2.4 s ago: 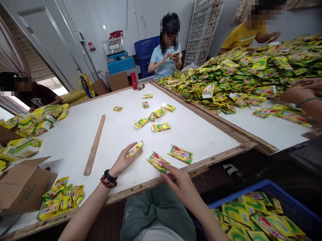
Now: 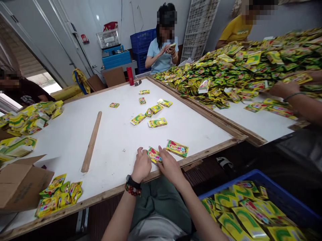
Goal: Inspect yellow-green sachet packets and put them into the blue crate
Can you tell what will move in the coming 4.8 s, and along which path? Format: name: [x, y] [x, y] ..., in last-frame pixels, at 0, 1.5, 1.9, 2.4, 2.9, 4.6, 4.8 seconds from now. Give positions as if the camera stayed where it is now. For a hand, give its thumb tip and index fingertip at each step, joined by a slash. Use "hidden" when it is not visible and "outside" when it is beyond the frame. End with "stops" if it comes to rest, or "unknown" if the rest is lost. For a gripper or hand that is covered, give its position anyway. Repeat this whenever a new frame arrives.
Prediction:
yellow-green sachet packet: [155, 156] [155, 173] hidden hidden hidden hidden hidden
yellow-green sachet packet: [177, 149] [177, 149] [177, 149] [154, 155] [161, 170] hidden hidden
yellow-green sachet packet: [138, 119] [138, 119] [138, 119] [138, 119] [138, 119] [144, 129] [150, 156]
left hand: [149, 158]/[150, 153] [163, 173]/[156, 163] [164, 170]/[160, 165] [159, 160]/[146, 149] [169, 172]/[155, 160] [145, 131]/[141, 132] [150, 156]/[149, 151]
right hand: [160, 160]/[157, 147] [151, 173]/[145, 162] [202, 175]/[202, 165] [157, 157]/[158, 149] [163, 164]/[157, 165] [190, 177]/[185, 162] [158, 164]/[156, 147]

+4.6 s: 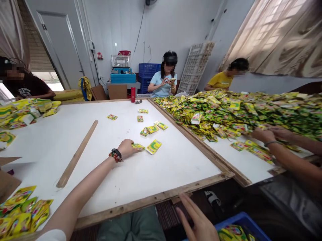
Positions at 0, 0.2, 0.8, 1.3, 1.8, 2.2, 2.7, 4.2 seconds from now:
yellow-green sachet packet: [138, 147] [141, 179] [142, 203] [143, 202] [175, 230] hidden hidden hidden
yellow-green sachet packet: [153, 147] [153, 147] [153, 147] [153, 147] [153, 147] [156, 149] [150, 193] hidden
left hand: [139, 149]/[134, 149] [140, 178]/[139, 172] [150, 208]/[141, 195] [151, 208]/[144, 191] [158, 219]/[149, 192] [145, 193]/[146, 194] [152, 198]/[143, 174] [151, 197]/[151, 195]
right hand: [178, 210]/[174, 192] [147, 190]/[148, 170] [147, 196]/[141, 184] [144, 195]/[139, 185] [177, 221]/[170, 208] [163, 159]/[158, 147] [153, 185]/[147, 175] unknown

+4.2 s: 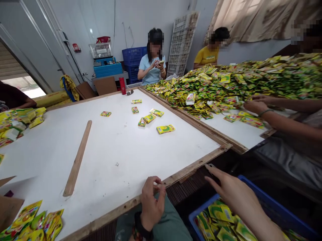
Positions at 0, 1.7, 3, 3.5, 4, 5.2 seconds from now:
wooden stick: [78, 157] [78, 157] [93, 129] [123, 112] [140, 119] [74, 160]
yellow-green sachet packet: [166, 129] [152, 184] hidden hidden hidden hidden
yellow-green sachet packet: [149, 118] [149, 118] [149, 118] [149, 118] [158, 133] [149, 177]
yellow-green sachet packet: [157, 112] [157, 112] [157, 112] [157, 112] [165, 127] [163, 162]
yellow-green sachet packet: [142, 123] [142, 123] [142, 123] [142, 123] [150, 140] hidden
yellow-green sachet packet: [135, 110] [135, 110] [135, 110] [135, 110] [145, 129] [143, 150]
yellow-green sachet packet: [136, 101] [136, 101] [136, 101] [139, 100] [174, 119] [179, 156]
yellow-green sachet packet: [106, 114] [106, 114] [106, 114] [132, 106] [147, 122] [148, 142]
left hand: [162, 186]/[162, 184] [162, 189]/[146, 174] [88, 141]/[89, 135] [122, 116]/[123, 112] [130, 121]/[134, 119] [159, 187]/[144, 165]

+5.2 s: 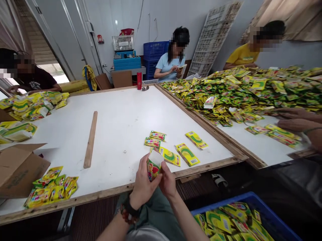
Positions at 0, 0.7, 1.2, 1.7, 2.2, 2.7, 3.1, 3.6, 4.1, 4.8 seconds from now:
yellow-green sachet packet: [154, 165] [157, 177] [160, 177] [155, 180] [155, 176] [156, 180] [155, 180] [151, 178] [155, 181] hidden
yellow-green sachet packet: [170, 157] [170, 157] [170, 157] [170, 157] [170, 157] [170, 157] [170, 157] [170, 157] [170, 157] [165, 161]
left hand: [161, 176]/[150, 155] [164, 182]/[152, 162] [161, 183]/[157, 167] [161, 186]/[152, 166] [161, 184]/[154, 166] [161, 188]/[158, 171] [161, 186]/[157, 174] [156, 182]/[155, 174] [165, 193]/[159, 173] [158, 176]/[164, 164]
right hand: [160, 161]/[152, 153] [154, 171]/[153, 164] [156, 181]/[155, 164] [155, 175]/[150, 166] [151, 180]/[149, 163] [160, 180]/[154, 169] [154, 184]/[150, 170] [153, 183]/[148, 169] [163, 184]/[157, 173] [165, 164]/[161, 156]

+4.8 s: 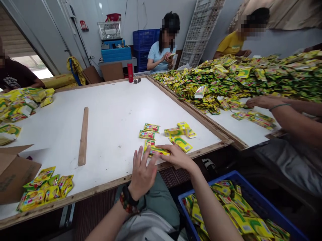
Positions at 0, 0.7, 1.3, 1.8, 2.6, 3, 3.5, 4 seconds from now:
yellow-green sachet packet: [159, 151] [158, 171] [157, 170] hidden hidden hidden hidden hidden
yellow-green sachet packet: [149, 145] [149, 145] [149, 145] [149, 145] [154, 161] [156, 167] [157, 164] [153, 163]
left hand: [154, 166]/[158, 154] [160, 178]/[155, 165] [163, 177]/[156, 160] [154, 168]/[149, 154] [159, 167]/[148, 150] [162, 172]/[153, 153] [161, 169]/[155, 157] [160, 171]/[155, 159]
right hand: [160, 155]/[156, 147] [154, 166]/[151, 166] [157, 165]/[152, 158] [192, 183]/[189, 174] [162, 155]/[160, 147] [159, 166]/[153, 155] [155, 161]/[153, 155] [154, 168]/[148, 155]

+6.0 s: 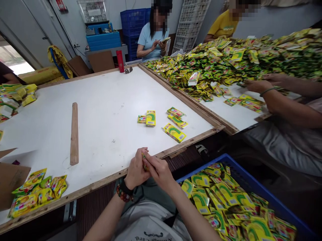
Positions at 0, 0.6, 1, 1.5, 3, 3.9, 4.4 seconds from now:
yellow-green sachet packet: [174, 133] [169, 128] [153, 156] [153, 157] hidden hidden hidden
yellow-green sachet packet: [175, 112] [175, 112] [175, 112] [175, 112] [154, 156] [150, 157] hidden
left hand: [152, 167]/[148, 149] [148, 156]/[142, 143] [159, 161]/[147, 143] [159, 164]/[152, 148] [161, 157]/[154, 139] [157, 159]/[150, 151] [147, 140]/[141, 130]
right hand: [149, 163]/[142, 152] [163, 134]/[168, 121] [158, 150]/[148, 145] [153, 152]/[149, 144] [163, 155]/[155, 152] [150, 154]/[145, 147] [200, 169]/[198, 163]

